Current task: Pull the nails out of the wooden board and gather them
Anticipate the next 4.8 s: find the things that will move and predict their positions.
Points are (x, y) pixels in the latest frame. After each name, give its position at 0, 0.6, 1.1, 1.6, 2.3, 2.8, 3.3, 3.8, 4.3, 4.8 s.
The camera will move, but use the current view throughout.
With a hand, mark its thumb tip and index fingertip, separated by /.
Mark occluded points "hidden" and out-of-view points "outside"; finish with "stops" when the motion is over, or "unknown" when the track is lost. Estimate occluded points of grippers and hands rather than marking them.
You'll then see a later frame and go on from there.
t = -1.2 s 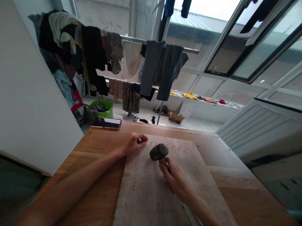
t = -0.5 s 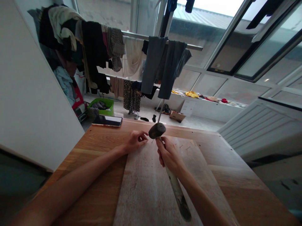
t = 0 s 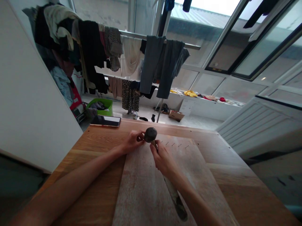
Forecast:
rubber mallet with white handle: (161, 164) (194, 186) (200, 175) stops
wooden board: (163, 182) (163, 182) (166, 177) (218, 176) (195, 169) (175, 168) stops
metal nail: hidden (146, 141) (146, 141) (146, 141) (146, 141) (146, 141) (147, 133) hidden hidden hidden
metal nail: (151, 141) (151, 141) (151, 141) (151, 141) (151, 141) (151, 141) (151, 141) (152, 133) hidden hidden
metal nail: (180, 146) (180, 146) (180, 146) (180, 146) (180, 146) (180, 146) (180, 146) (180, 146) (180, 146) (178, 134)
metal nail: (187, 147) (187, 147) (187, 147) (187, 147) (187, 147) (187, 147) (187, 147) (182, 135) (178, 137) hidden
left hand: (144, 141)/(147, 136) (146, 142)/(147, 135) (119, 192)/(131, 177) (195, 213)/(201, 186) (161, 181)/(166, 167) (138, 147)/(142, 140) (147, 133)/(148, 131) (151, 133)/(153, 131) (153, 133)/(156, 130) (158, 133)/(161, 130)
right hand: (151, 144)/(151, 147) (192, 170)/(187, 169) outside/(214, 204) outside/(265, 209) (244, 216)/(230, 198) (183, 173)/(176, 160) (182, 162)/(176, 157) (182, 134)/(179, 131) (181, 132)/(177, 130) (176, 132)/(173, 132)

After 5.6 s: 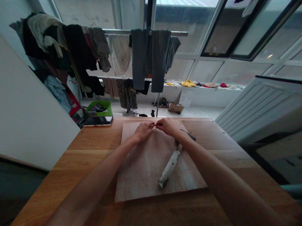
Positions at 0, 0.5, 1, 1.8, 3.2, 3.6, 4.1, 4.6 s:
rubber mallet with white handle: (175, 158) (175, 158) (175, 158) (175, 158) (175, 158) (175, 158) (175, 158) (191, 187)
wooden board: (157, 157) (157, 157) (157, 157) (157, 156) (156, 169) (160, 170) stops
bunch of metal nails: hidden hidden (152, 130) (153, 154) (153, 154) (153, 154) (155, 157) (158, 161)
left hand: (154, 126)/(157, 126) (151, 126)/(152, 125) (153, 131)/(155, 128) (120, 190)/(124, 174) (110, 199)/(115, 188) (136, 166)/(140, 161) (171, 173)/(175, 159) (152, 172)/(153, 161)
right hand: (157, 127)/(156, 128) (166, 128)/(167, 125) (159, 129)/(162, 132) (201, 165)/(200, 160) (208, 186)/(204, 177) (200, 183)/(197, 170) (183, 168)/(180, 160) (184, 166)/(183, 164)

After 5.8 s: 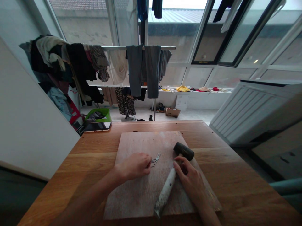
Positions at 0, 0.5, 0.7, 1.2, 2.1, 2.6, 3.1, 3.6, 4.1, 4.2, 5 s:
left hand: (148, 167)/(147, 170) (152, 161)/(155, 158) (154, 162)/(163, 158) (154, 162)/(156, 162) (151, 165)/(153, 163) (154, 168)/(159, 161) (155, 166)/(156, 163) (155, 163)/(155, 163) (155, 163)/(155, 162) (155, 163)/(155, 162) (156, 154)/(153, 153)

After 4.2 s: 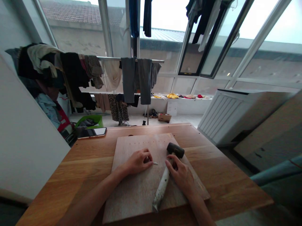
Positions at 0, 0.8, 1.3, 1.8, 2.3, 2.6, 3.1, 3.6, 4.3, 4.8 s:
rubber mallet with white handle: (167, 171) (168, 172) (168, 173) (168, 173) (169, 174) (175, 172) (178, 171) (190, 168) (179, 154) (178, 155)
left hand: (152, 164)/(151, 163) (152, 155)/(149, 154) (151, 155)/(150, 155) (150, 156)/(151, 155) (154, 157)/(154, 157) (159, 150)/(158, 150) (166, 139)/(166, 138) stops
right hand: (167, 161)/(167, 159) (169, 161)/(167, 160) (169, 161)/(167, 160) (169, 162)/(167, 160) (170, 161)/(168, 160) (177, 159)/(173, 157) (178, 158)/(183, 155) (182, 152)/(179, 155) (173, 143)/(174, 146) (172, 142)/(173, 144)

